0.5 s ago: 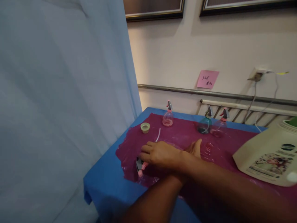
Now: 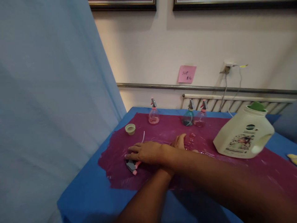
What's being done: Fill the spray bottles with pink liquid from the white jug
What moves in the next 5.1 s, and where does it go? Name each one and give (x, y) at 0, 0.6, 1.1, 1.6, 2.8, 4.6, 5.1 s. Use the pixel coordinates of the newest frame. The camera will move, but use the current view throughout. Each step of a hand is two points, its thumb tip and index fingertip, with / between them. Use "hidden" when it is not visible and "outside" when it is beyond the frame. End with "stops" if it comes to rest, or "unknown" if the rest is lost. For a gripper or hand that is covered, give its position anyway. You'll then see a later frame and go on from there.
pink spray bottle without its head: (191, 144) (186, 142) (181, 138) (181, 137) (184, 142) (181, 139) (183, 140)
left hand: (195, 155)/(186, 133) (191, 148)/(184, 131) (191, 141)/(181, 125) (191, 140)/(178, 126) (113, 178)/(115, 166) (186, 145)/(177, 131) (188, 147)/(177, 130)
right hand: (137, 160)/(126, 159) (204, 162)/(197, 155) (246, 178)/(240, 170) (251, 178)/(244, 172) unknown

